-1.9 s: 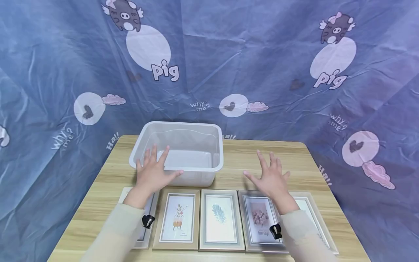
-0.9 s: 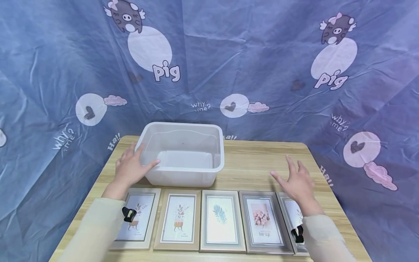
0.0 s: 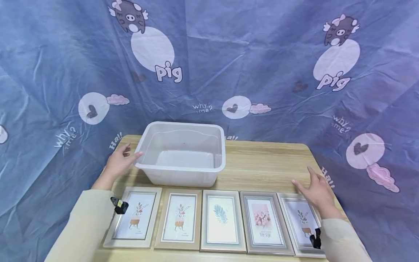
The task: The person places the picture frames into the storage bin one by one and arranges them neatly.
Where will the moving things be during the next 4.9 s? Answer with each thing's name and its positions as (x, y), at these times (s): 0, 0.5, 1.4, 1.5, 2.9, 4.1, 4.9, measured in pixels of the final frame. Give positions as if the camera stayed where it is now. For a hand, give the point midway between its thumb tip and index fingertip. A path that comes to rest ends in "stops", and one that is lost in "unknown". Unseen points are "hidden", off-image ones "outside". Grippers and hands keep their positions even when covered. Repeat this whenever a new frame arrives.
cream picture frame with potted plant print: (304, 223) (304, 223) (304, 223) (304, 223) (301, 220) (307, 218) (300, 202)
right hand: (309, 174) (317, 185) (325, 198) (325, 198) (317, 199) (326, 193) unknown

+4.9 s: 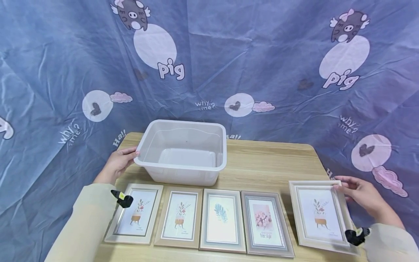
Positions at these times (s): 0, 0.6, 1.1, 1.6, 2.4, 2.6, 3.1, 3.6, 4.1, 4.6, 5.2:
cream picture frame with potted plant print: (314, 205) (314, 190) (293, 163) (277, 143) (254, 122) (247, 120) (230, 119) (219, 127) (218, 135) (217, 139) (218, 142)

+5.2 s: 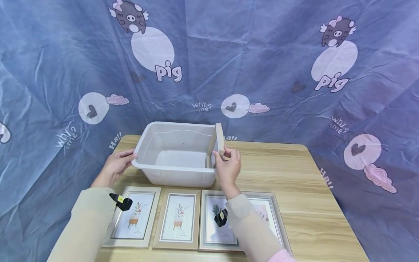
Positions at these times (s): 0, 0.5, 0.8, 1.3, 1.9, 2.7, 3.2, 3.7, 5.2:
right hand: (223, 151) (221, 155) (221, 158) (221, 157) (226, 158) (252, 182) (270, 186) (273, 193) (277, 196)

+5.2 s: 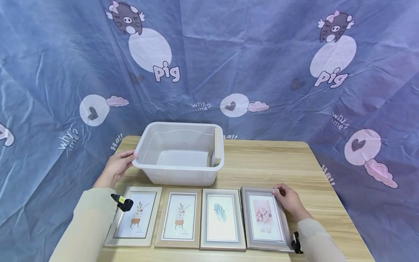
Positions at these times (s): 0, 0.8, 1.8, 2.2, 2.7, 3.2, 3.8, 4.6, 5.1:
silver picture frame with pink flower print: (265, 218) (270, 214) (272, 207) (272, 185) (266, 157) (263, 133) (243, 112) (210, 123) (203, 137)
right hand: (280, 193) (286, 184) (297, 183) (300, 171) (300, 152) (299, 132) (280, 112) (236, 119) (220, 134)

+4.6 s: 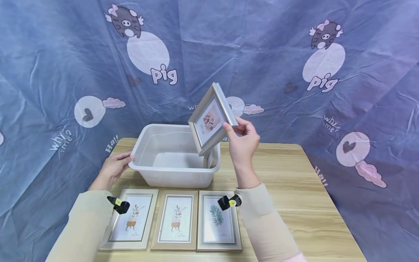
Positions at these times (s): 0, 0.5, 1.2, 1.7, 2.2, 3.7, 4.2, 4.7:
silver picture frame with pink flower print: (210, 122) (202, 137) (201, 144) (202, 145) (206, 147) stops
right hand: (234, 120) (218, 135) (210, 146) (208, 149) (209, 154) (213, 157) (219, 159) (231, 168)

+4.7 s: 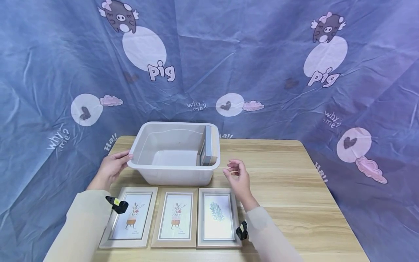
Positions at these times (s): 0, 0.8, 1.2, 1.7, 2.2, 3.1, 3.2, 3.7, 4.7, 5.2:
picture frame with green leaf print: (218, 218) (218, 218) (219, 216) (219, 217) (223, 219) (228, 219) (228, 219) (232, 217) (214, 179) (205, 143)
right hand: (230, 166) (234, 186) (234, 192) (233, 192) (238, 191) (245, 188) (246, 189) (247, 194) (241, 165) (232, 146)

